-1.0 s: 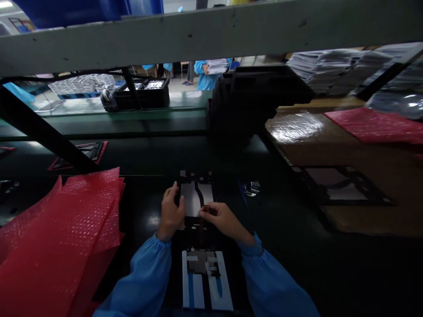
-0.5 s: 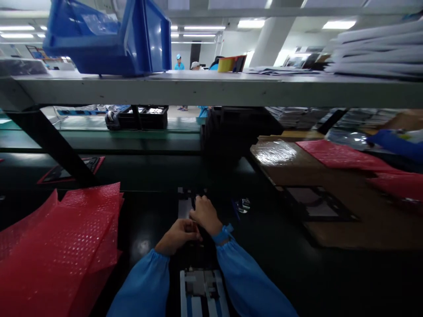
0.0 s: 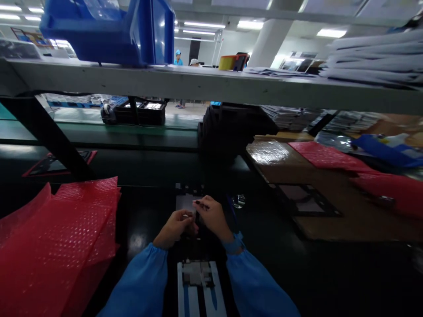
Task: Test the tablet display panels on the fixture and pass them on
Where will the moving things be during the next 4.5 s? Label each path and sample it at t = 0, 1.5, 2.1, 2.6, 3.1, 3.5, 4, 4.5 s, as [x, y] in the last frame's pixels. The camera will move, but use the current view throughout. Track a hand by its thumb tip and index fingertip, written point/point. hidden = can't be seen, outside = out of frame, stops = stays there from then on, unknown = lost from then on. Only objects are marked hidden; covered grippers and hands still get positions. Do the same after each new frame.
left hand: [199, 218]/[195, 219] [206, 220]/[200, 224] [206, 221]/[201, 225] [205, 219]/[200, 226] [205, 217]/[201, 226] [207, 219]/[202, 225] [194, 212]/[192, 215] [176, 201]/[174, 198]
right hand: [193, 203]/[191, 205] [196, 211]/[200, 214] [196, 212]/[199, 214] [195, 212]/[199, 215] [194, 213]/[198, 216] [199, 210]/[201, 212] [210, 206]/[214, 205] [201, 210]/[203, 211]

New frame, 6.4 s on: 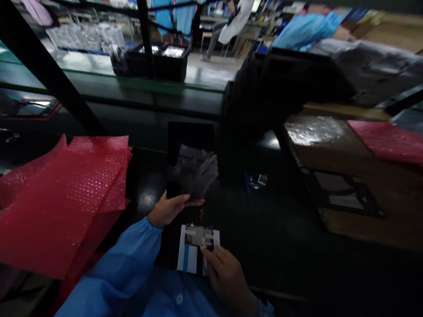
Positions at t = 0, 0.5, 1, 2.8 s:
tablet display panel: [192, 164] [197, 163] [208, 172] hidden
left hand: [191, 194]/[192, 191] [190, 203]/[191, 184] [196, 209]/[200, 192] unknown
right hand: [211, 255]/[199, 248] [202, 198]/[192, 194] [221, 168]/[225, 152] [279, 152]/[268, 141]

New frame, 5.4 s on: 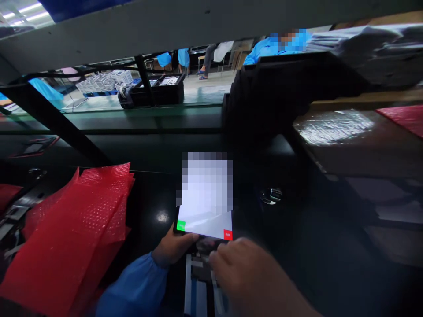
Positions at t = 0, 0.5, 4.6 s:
left hand: [200, 234]/[199, 222] [198, 240]/[196, 237] unknown
right hand: [215, 254]/[213, 268] [177, 273]/[171, 274] [184, 236]/[185, 227]

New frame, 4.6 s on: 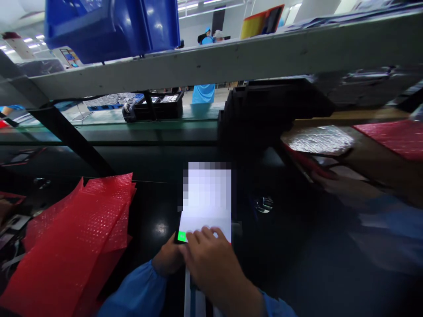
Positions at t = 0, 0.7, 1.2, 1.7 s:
tablet display panel: hidden [205, 209] [200, 205] [196, 206]
right hand: [184, 242]/[184, 234] [195, 206]/[193, 195] [215, 283]/[210, 278] [216, 307]/[208, 295]

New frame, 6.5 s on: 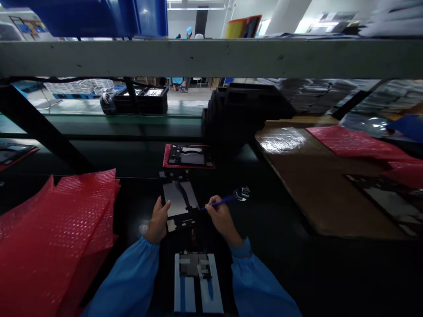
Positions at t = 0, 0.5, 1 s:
blue pen-shaped tool: [220, 203] [216, 208] [227, 197]
right hand: [206, 202]/[207, 205] [201, 204]/[206, 212] [220, 196]/[224, 203]

